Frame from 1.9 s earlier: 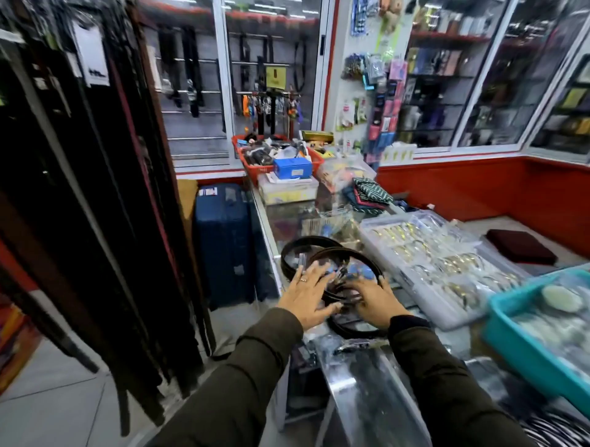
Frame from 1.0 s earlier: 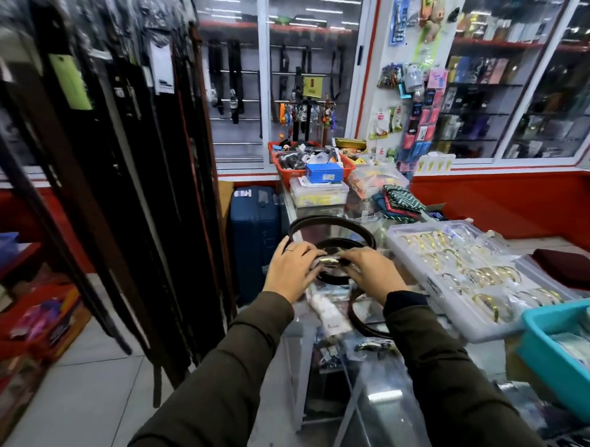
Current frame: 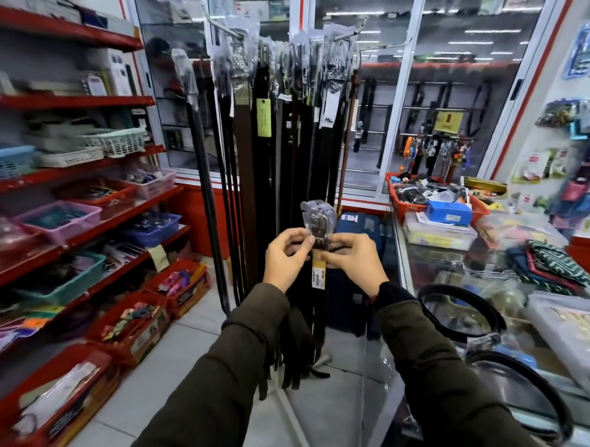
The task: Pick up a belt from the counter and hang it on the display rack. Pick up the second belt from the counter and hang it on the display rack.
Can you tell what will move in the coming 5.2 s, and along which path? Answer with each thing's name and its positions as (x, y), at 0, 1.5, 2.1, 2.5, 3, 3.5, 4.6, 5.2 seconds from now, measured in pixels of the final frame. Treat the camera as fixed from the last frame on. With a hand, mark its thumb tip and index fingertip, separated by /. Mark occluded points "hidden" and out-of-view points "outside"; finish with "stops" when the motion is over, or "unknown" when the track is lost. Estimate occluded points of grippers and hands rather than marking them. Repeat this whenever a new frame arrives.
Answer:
dark brown belt with yellow tag: (318, 297) (213, 190) (221, 197) (234, 206) stops
dark brown belt with yellow tag: (516, 394) (516, 394) (516, 394) (516, 394) (516, 394) (516, 394) (436, 365) (327, 331)
left hand: (311, 241)/(311, 235) (196, 69)/(201, 70) (207, 80)/(215, 84) (225, 94)/(222, 87) (300, 200)/(292, 170) (431, 336)/(432, 305) (400, 319)/(401, 291) (332, 268)/(329, 260)
right hand: (318, 258)/(320, 243) (211, 59)/(212, 58) (219, 70)/(222, 71) (243, 92)/(242, 83) (329, 195)/(342, 167) (462, 356)/(473, 332) (420, 352)/(418, 343) (339, 280)/(337, 270)

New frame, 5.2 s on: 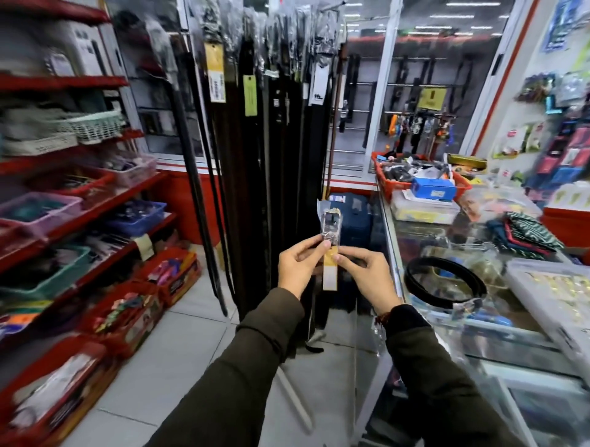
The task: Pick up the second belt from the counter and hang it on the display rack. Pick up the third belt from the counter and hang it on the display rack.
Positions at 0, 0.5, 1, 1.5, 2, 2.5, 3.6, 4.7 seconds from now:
dark brown belt with yellow tag: (324, 304) (275, 270) (224, 199) (213, 197) (233, 185) stops
black belt with silver buckle: (444, 284) (444, 284) (444, 284) (444, 284) (444, 284) (444, 284) (444, 284) (398, 259)
left hand: (327, 245)/(324, 237) (258, 175)/(263, 169) (192, 45)/(193, 44) (188, 50)/(193, 53) (226, 97)/(206, 69) (328, 212)/(324, 184) (468, 323)/(445, 295) (386, 222)/(383, 225)
right hand: (334, 255)/(332, 246) (272, 172)/(270, 165) (207, 44)/(208, 39) (202, 52)/(204, 50) (259, 107)/(257, 89) (340, 212)/(349, 189) (503, 310)/(484, 296) (394, 236)/(401, 232)

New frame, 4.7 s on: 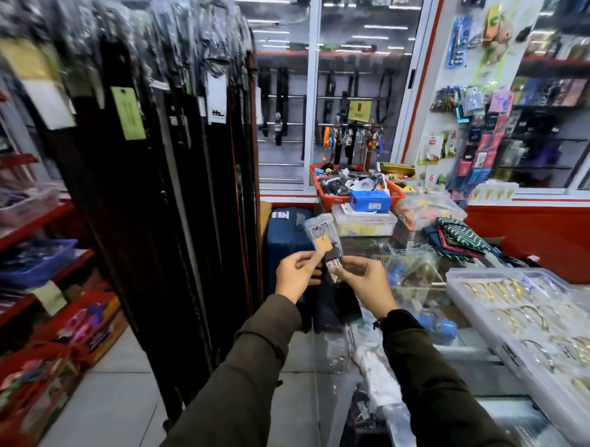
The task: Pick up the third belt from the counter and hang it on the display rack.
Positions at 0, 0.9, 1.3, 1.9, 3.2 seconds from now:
black belt with silver buckle: (339, 293) (250, 266) (257, 231) (248, 225) (226, 187)
left hand: (321, 253)/(318, 257) (238, 157)/(237, 152) (236, 78)/(234, 75) (231, 87)/(227, 85) (102, 70)/(62, 1)
right hand: (331, 271)/(339, 262) (257, 150)/(259, 144) (256, 73)/(257, 67) (254, 80)/(253, 74) (151, 85)/(148, 10)

